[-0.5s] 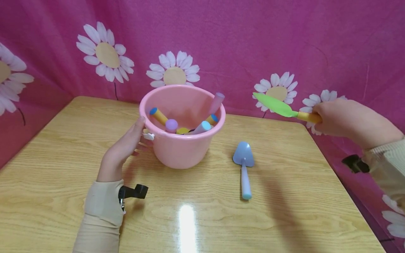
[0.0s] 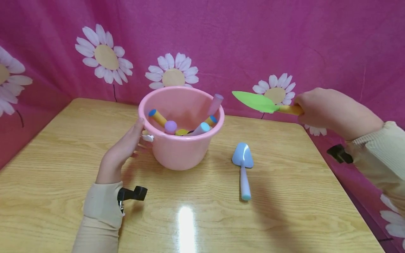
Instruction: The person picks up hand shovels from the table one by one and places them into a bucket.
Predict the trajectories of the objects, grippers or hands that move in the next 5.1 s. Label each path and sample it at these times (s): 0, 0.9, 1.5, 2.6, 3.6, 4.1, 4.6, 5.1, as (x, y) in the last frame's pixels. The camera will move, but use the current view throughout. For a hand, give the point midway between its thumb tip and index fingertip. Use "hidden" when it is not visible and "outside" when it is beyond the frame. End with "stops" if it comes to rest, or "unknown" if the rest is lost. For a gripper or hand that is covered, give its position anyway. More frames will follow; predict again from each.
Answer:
green shovel with yellow handle: (273, 108) (242, 106) (227, 111) (201, 122) stops
right hand: (297, 117) (267, 105) (254, 103) (230, 103) (242, 122) (248, 139) (246, 157) (246, 175)

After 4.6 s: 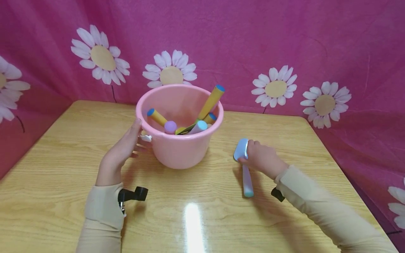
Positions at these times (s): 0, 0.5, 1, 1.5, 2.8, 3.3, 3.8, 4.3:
light blue shovel with lilac handle: (246, 167) (246, 166) (257, 159) (268, 152) (281, 88) (267, 80) (241, 80) (218, 89)
right hand: (247, 154) (248, 172) unknown

